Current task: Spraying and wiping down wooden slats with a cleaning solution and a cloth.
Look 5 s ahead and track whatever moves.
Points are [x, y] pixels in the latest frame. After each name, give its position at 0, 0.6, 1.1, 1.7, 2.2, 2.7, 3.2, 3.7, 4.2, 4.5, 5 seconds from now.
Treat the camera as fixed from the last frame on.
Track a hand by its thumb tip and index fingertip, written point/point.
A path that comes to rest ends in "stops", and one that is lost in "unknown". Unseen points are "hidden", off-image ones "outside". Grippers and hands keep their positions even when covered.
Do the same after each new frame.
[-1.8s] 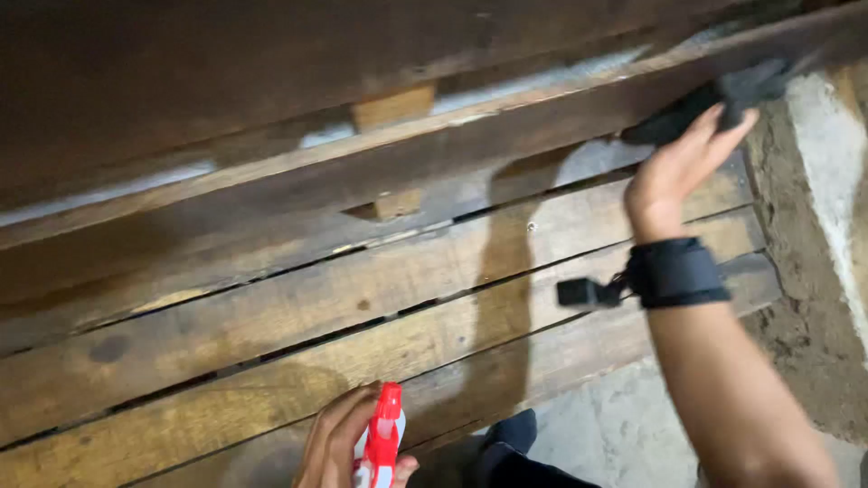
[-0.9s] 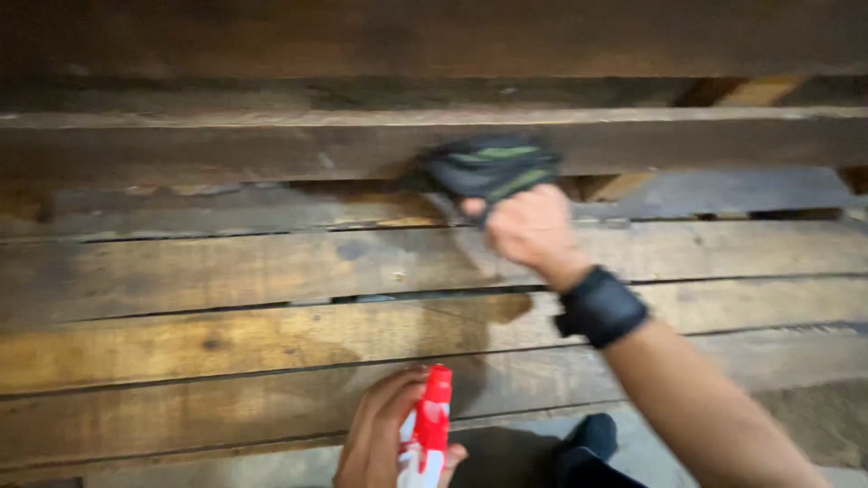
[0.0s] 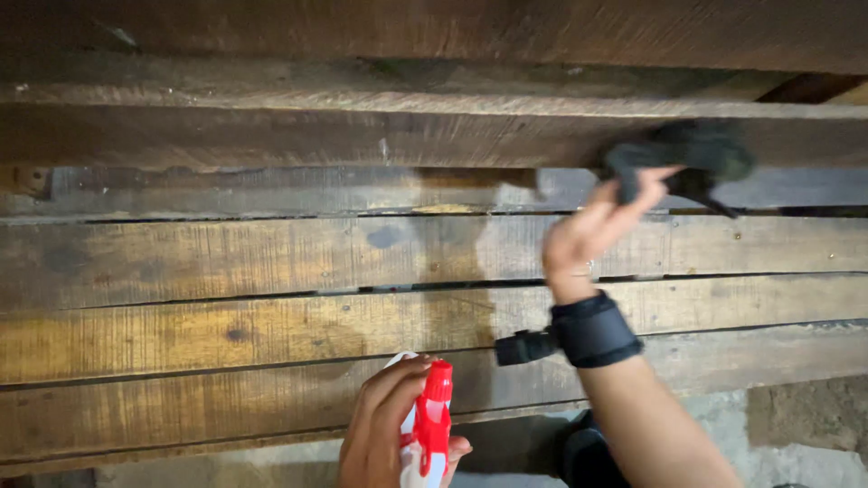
white spray bottle with red nozzle: [426, 423] [346, 466] [385, 455] [585, 409] [645, 406] [702, 390] [745, 367] [676, 366] [471, 404] [278, 460] outside
dark cleaning cloth: [678, 160] [362, 152] [669, 184] [706, 278] [831, 242] [852, 240] outside outside [769, 118] [605, 124] [345, 129]
left hand: [470, 436]/[429, 374] [386, 483]/[352, 422] [430, 448]/[383, 380] [615, 410]/[591, 375] [651, 406]/[630, 380] [710, 388]/[681, 356] [752, 361]/[747, 334] [687, 369]/[675, 313] [499, 407]/[452, 357] [316, 467]/[264, 410] outside
right hand: [613, 179]/[637, 159] [359, 196]/[374, 203] [668, 224]/[677, 175] [762, 282]/[753, 268] outside outside outside outside [767, 137]/[782, 117] [584, 146]/[597, 129] [310, 184]/[308, 134]

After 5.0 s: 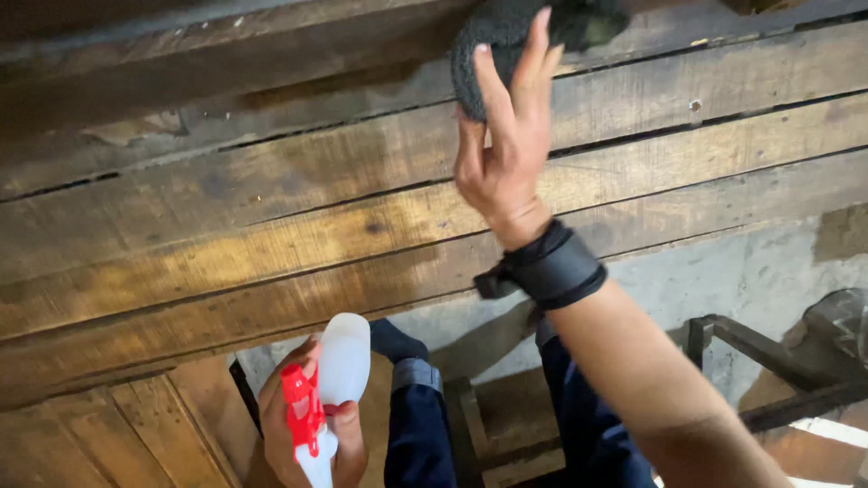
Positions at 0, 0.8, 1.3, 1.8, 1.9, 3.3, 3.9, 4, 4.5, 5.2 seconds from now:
white spray bottle with red nozzle: [325, 393] [379, 404] [369, 400] [241, 426] [208, 427] outside outside outside outside outside
dark cleaning cloth: [526, 37] [670, 15] [711, 22] [402, 79] [262, 102] [318, 76] outside outside [309, 126] outside
left hand: [355, 399]/[307, 357] [408, 402]/[368, 364] [400, 411]/[354, 359] [230, 436]/[227, 406] [190, 434]/[196, 407] outside/[62, 467] outside outside outside outside
right hand: [483, 98]/[492, 48] [676, 72]/[669, 78] [695, 39]/[766, 4] [384, 102]/[441, 58] [265, 139]/[325, 74] [314, 178]/[269, 111] [41, 237]/[22, 240] [55, 232]/[47, 242] [340, 182]/[326, 177] outside

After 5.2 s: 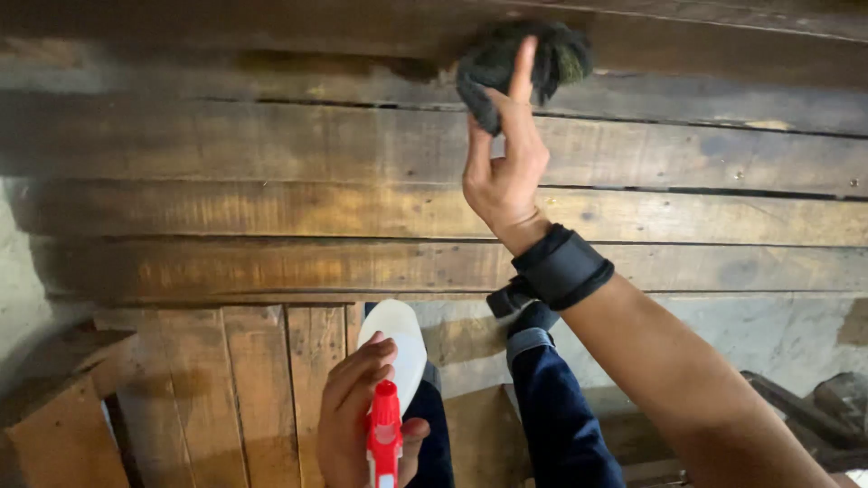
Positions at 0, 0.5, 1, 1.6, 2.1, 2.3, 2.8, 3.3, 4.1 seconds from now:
white spray bottle with red nozzle: [389, 393] [214, 437] [103, 477] [134, 450] [226, 425] [265, 408] [365, 407] [448, 361] [368, 367]
dark cleaning cloth: [521, 68] [60, 109] [121, 88] [193, 63] [597, 97] [689, 92] [508, 90] [642, 202] [664, 210]
left hand: [431, 416]/[383, 367] [256, 450]/[212, 418] outside/[92, 466] [181, 471]/[125, 436] [266, 461]/[224, 413] [307, 451]/[263, 402] [404, 433]/[359, 386] [470, 349]/[445, 324] [367, 351]/[350, 342]
right hand: [487, 118]/[488, 90] [101, 117]/[76, 110] unknown

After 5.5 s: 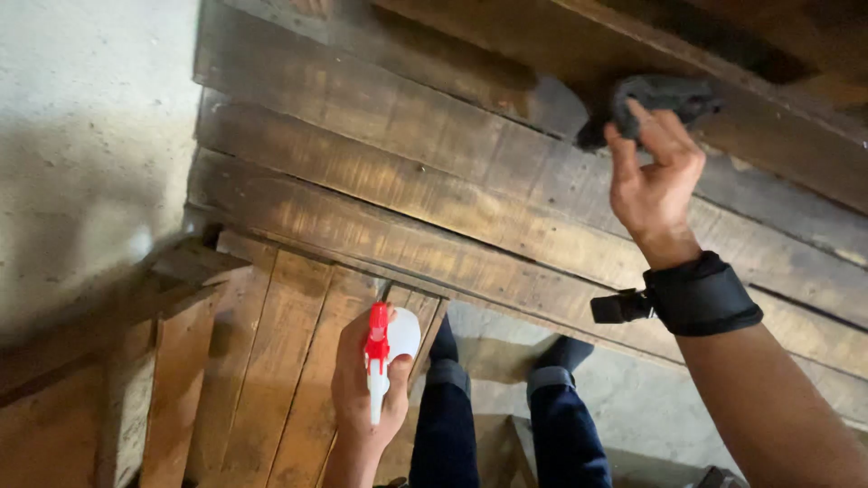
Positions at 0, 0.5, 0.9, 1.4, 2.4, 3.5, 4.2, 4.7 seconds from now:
white spray bottle with red nozzle: [384, 350] [242, 337] [179, 335] [208, 350] [421, 379] [188, 311] [228, 284] [247, 304]
dark cleaning cloth: [656, 106] [386, 22] outside outside [549, 245] [369, 111] [340, 98] [342, 97]
left hand: [406, 347]/[386, 313] [267, 333]/[245, 300] [199, 335]/[186, 298] [235, 349]/[213, 314] [447, 376]/[406, 345] [217, 304]/[168, 273] [255, 281]/[213, 247] [265, 298]/[247, 279]
right hand: [619, 127]/[630, 107] [357, 55]/[358, 13] outside outside [579, 223]/[571, 219] [374, 114]/[380, 101] [342, 97]/[350, 87] [348, 94]/[352, 78]

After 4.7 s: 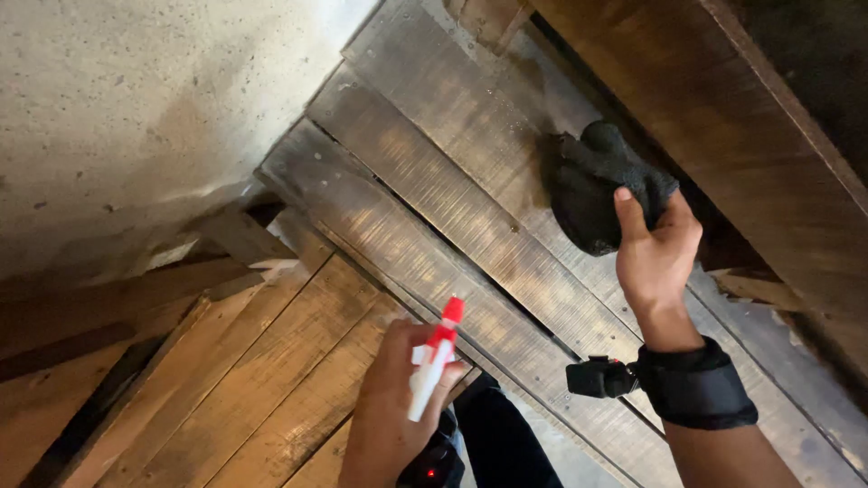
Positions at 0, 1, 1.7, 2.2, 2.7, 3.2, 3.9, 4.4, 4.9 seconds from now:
white spray bottle with red nozzle: [433, 358] [365, 355] [321, 350] [332, 346] [331, 360] [373, 353] [347, 372] [377, 395] [378, 381]
dark cleaning cloth: [605, 187] [580, 132] [447, 9] [522, 124] [576, 191] [558, 159] [555, 167] [590, 209] [575, 209]
left hand: [461, 362]/[435, 327] [383, 359]/[365, 334] [348, 357]/[320, 301] [361, 355]/[333, 297] [360, 370]/[333, 315] [390, 357]/[372, 328] [370, 372]/[347, 346] [394, 401]/[377, 370] [409, 388]/[383, 332]
right hand: [622, 192]/[626, 177] [596, 138]/[602, 124] [405, 50]/outside [494, 178]/[477, 130] [551, 230]/[544, 193] [528, 191]/[526, 154] [532, 206]/[524, 170] [567, 245]/[567, 209] [554, 233]/[554, 204]

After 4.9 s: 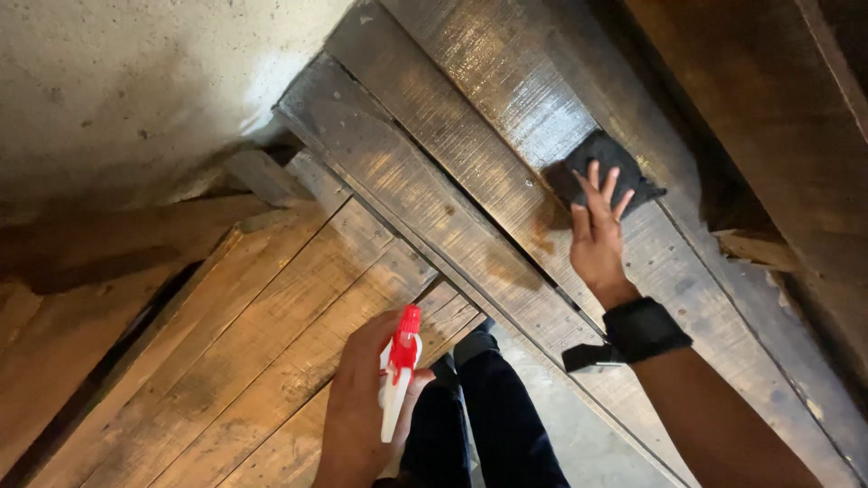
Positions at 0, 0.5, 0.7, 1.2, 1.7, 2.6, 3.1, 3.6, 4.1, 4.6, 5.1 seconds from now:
white spray bottle with red nozzle: [400, 366] [396, 371] [389, 375] [398, 379] [414, 367] [393, 416] [428, 397] [470, 403] [565, 384] [632, 382] [659, 399]
dark cleaning cloth: [601, 178] [528, 60] [473, 20] [458, 69] [538, 212] [401, 156] [410, 156] [539, 310] [607, 331] [620, 337] [627, 342]
left hand: [432, 372]/[402, 315] [425, 379]/[391, 322] [420, 380]/[387, 326] [427, 384]/[397, 329] [440, 382]/[415, 320] [426, 417]/[384, 370] [450, 406]/[421, 351] [493, 408]/[472, 353] [584, 396]/[579, 358] [648, 395]/[636, 359] [670, 410]/[661, 376]
right hand: [578, 204]/[577, 173] [503, 104]/[490, 71] [458, 65]/[439, 31] [457, 131]/[434, 104] [537, 265]/[517, 244] [390, 197]/[371, 183] [404, 211]/[385, 171] [549, 346]/[521, 322] [596, 365]/[582, 337] [617, 365]/[613, 336] [628, 368]/[630, 338]

